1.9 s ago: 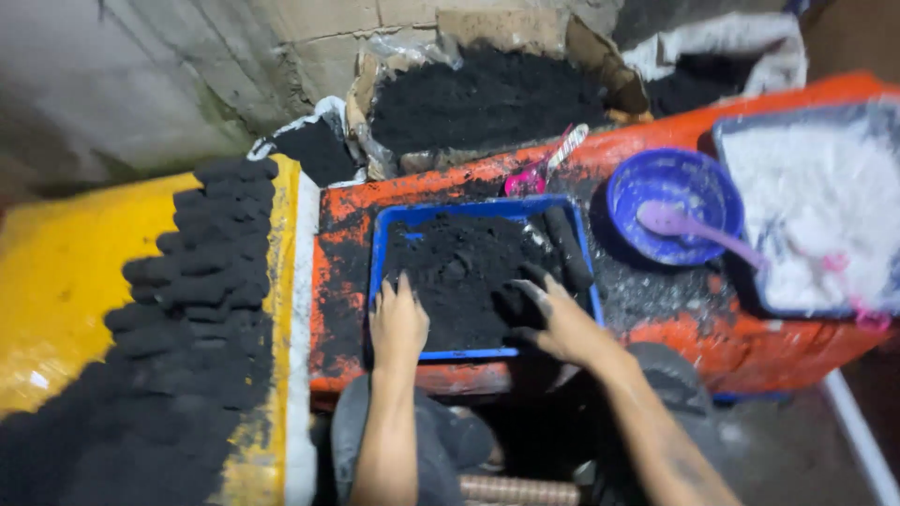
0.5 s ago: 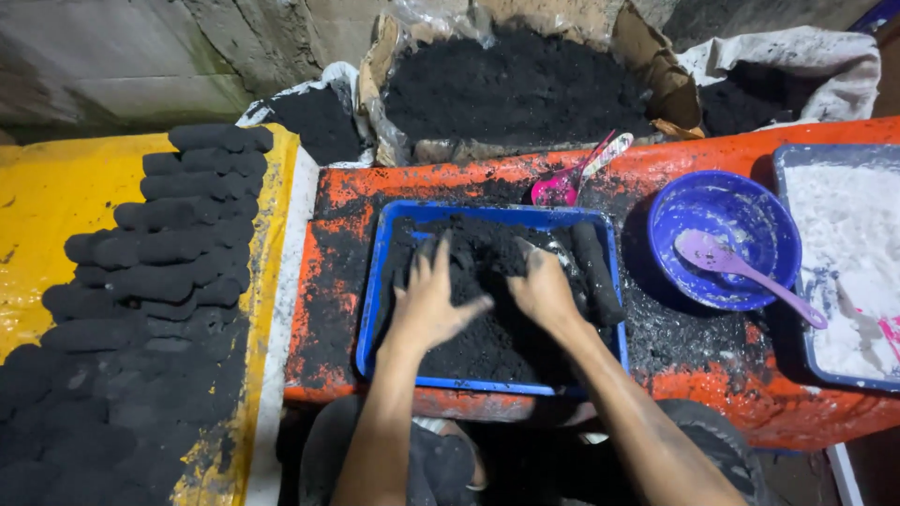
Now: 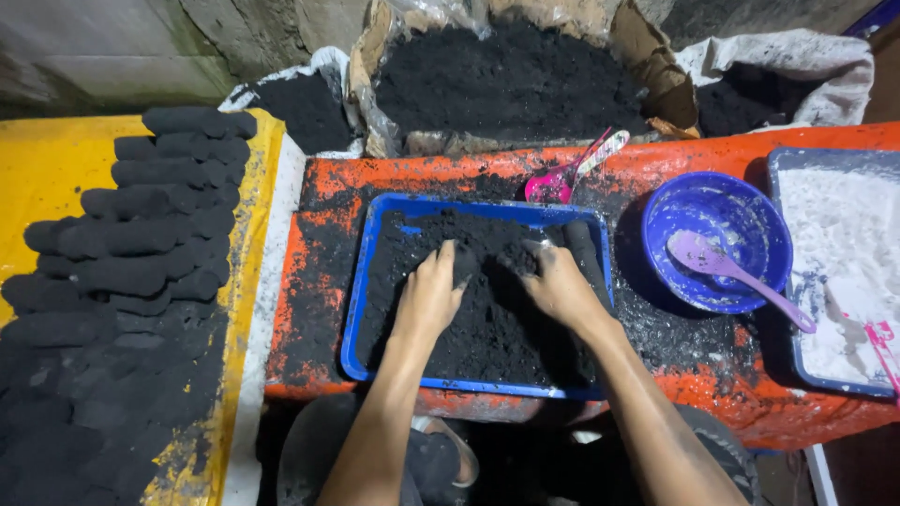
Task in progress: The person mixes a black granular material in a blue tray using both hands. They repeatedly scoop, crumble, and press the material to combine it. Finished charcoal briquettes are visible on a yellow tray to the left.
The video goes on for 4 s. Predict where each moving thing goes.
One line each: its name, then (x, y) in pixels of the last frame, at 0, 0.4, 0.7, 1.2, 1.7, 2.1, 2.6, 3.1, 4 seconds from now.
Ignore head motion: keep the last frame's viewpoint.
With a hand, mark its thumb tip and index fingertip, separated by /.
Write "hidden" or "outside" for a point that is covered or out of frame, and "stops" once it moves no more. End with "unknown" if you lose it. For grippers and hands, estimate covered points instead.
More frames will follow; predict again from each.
left hand: (461, 288)/(450, 242) (475, 279)/(466, 261) (466, 271)/(465, 254) (456, 254)/(446, 228) (456, 247)/(445, 244) (451, 246)/(440, 242) (465, 282)/(446, 241) (451, 285)/(448, 249) (449, 286)/(447, 252)
right hand: (521, 278)/(518, 263) (514, 272)/(512, 245) (523, 273)/(522, 244) (491, 303)/(485, 260) (492, 281)/(499, 235) (477, 302)/(477, 286) (562, 299)/(548, 253) (518, 292)/(513, 276) (514, 277)/(521, 262)

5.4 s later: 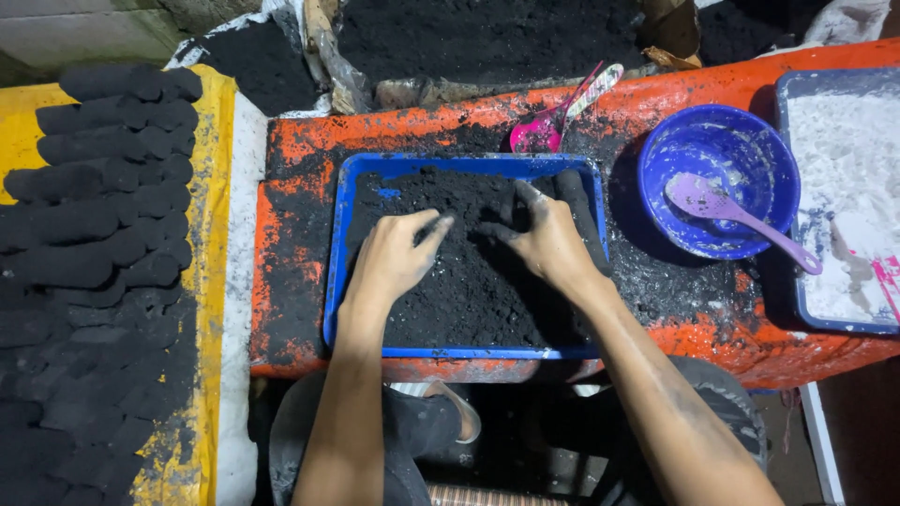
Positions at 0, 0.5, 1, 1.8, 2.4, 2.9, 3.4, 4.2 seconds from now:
left hand: (444, 225)/(440, 218) (446, 219)/(437, 220) (451, 239)/(453, 240) (420, 248)/(406, 213) (446, 221)/(447, 203) (466, 238)/(468, 215) (442, 233)/(441, 234) (433, 262)/(424, 240)
right hand: (476, 231)/(501, 215) (498, 230)/(506, 197) (500, 220)/(501, 210) (475, 264)/(462, 237) (468, 233)/(470, 223) (481, 235)/(498, 255) (483, 228)/(485, 213) (510, 281)/(488, 228)

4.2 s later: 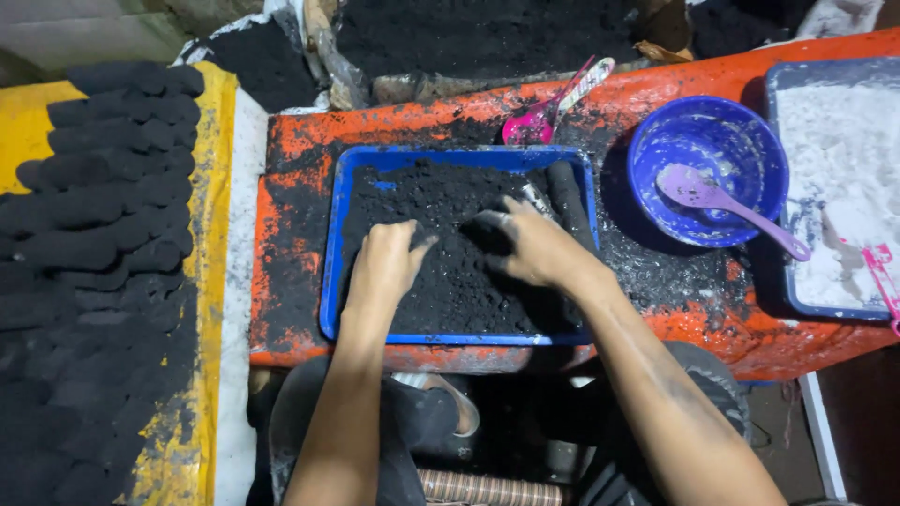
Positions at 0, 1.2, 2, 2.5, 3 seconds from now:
left hand: (425, 247)/(418, 226) (421, 235)/(417, 218) (439, 227)/(429, 215) (443, 268)/(399, 207) (484, 323)/(437, 252)
right hand: (500, 265)/(479, 214) (458, 263)/(458, 205) (467, 221)/(469, 212) (488, 222)/(487, 197) (469, 248)/(472, 211)

